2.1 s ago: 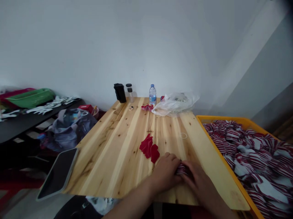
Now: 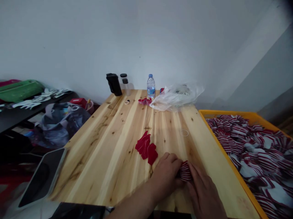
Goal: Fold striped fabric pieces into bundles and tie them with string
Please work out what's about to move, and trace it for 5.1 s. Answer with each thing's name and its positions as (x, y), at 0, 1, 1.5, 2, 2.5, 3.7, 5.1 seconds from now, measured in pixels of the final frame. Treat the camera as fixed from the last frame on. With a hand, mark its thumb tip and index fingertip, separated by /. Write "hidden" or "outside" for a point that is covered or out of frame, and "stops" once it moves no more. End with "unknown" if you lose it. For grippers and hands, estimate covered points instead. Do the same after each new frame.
stack of red and white striped fabric pieces: (185, 172) (184, 166) (182, 166) (182, 168) (180, 170) (184, 172) (182, 172)
left hand: (186, 181)/(183, 167) (184, 181)/(183, 160) (188, 180)/(183, 159) (184, 179)/(182, 158) (183, 181)/(182, 159) (183, 182)/(182, 162) (180, 181)/(181, 173)
right hand: (188, 184)/(190, 164) (185, 175)/(186, 157) (188, 173)/(184, 157) (180, 176)/(182, 158) (182, 177)/(178, 160) (181, 181)/(188, 162) (180, 168)/(180, 170)

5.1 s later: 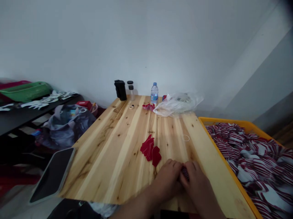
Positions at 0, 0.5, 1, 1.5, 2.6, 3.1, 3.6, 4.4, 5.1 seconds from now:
stack of red and white striped fabric pieces: (185, 173) (170, 163) (175, 171) (180, 169) (174, 166) (172, 167) (170, 166) (175, 170) (173, 170)
left hand: (183, 182)/(184, 174) (171, 169)/(171, 164) (171, 181)/(173, 169) (185, 179)/(185, 160) (174, 178)/(171, 153) (170, 165)/(173, 161) (171, 177)/(172, 159) (177, 181)/(177, 163) (178, 179)/(176, 162)
right hand: (183, 170)/(183, 172) (189, 170)/(184, 157) (170, 174)/(174, 163) (184, 166)/(180, 166) (171, 170)/(166, 161) (173, 162)/(165, 160) (173, 164)/(165, 156) (180, 175)/(177, 159) (181, 165)/(178, 160)

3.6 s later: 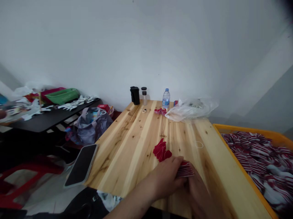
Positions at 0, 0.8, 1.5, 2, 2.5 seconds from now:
stack of red and white striped fabric pieces: (185, 170) (189, 175) stops
left hand: (186, 181)/(187, 162) (191, 186)/(191, 168) (193, 184)/(190, 167) (191, 187)/(189, 162) (190, 184)/(187, 174)
right hand: (187, 168)/(179, 160) (194, 181)/(192, 164) (196, 171)/(192, 165) (192, 166)/(193, 172) (195, 170)/(193, 171)

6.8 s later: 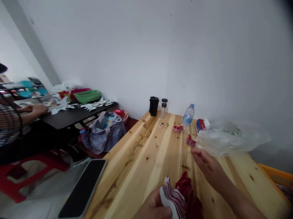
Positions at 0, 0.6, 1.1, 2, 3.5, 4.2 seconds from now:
stack of red and white striped fabric pieces: (173, 200) outside outside outside outside outside
left hand: (173, 214)/(181, 201) outside outside outside outside outside
right hand: (193, 157)/(190, 154) outside outside outside/(190, 200) outside outside

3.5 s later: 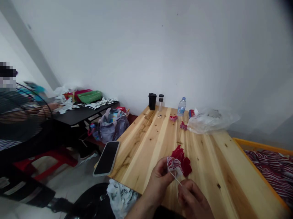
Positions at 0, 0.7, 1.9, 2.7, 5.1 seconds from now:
stack of red and white striped fabric pieces: (175, 167) (172, 170) (179, 183) (190, 164) (173, 150)
white string loop: (175, 177) (177, 176) (183, 184) (189, 162) (170, 147)
left hand: (177, 172)/(174, 161) (174, 172)/(170, 166) (175, 182)/(176, 173) (188, 172)/(183, 152) (171, 149)/(171, 146)
right hand: (181, 187)/(183, 203) (183, 181)/(181, 186) (194, 186)/(189, 181) (194, 171)/(194, 161) (184, 127)/(184, 125)

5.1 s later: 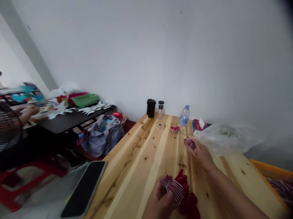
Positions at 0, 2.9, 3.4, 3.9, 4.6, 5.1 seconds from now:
stack of red and white striped fabric pieces: (173, 190) outside outside outside outside outside
white string loop: (169, 185) outside hidden hidden hidden hidden
tied striped fabric bundle: (190, 144) (195, 161) stops
left hand: (170, 191)/(171, 181) outside outside unknown
right hand: (188, 147)/(188, 142) outside outside outside outside outside

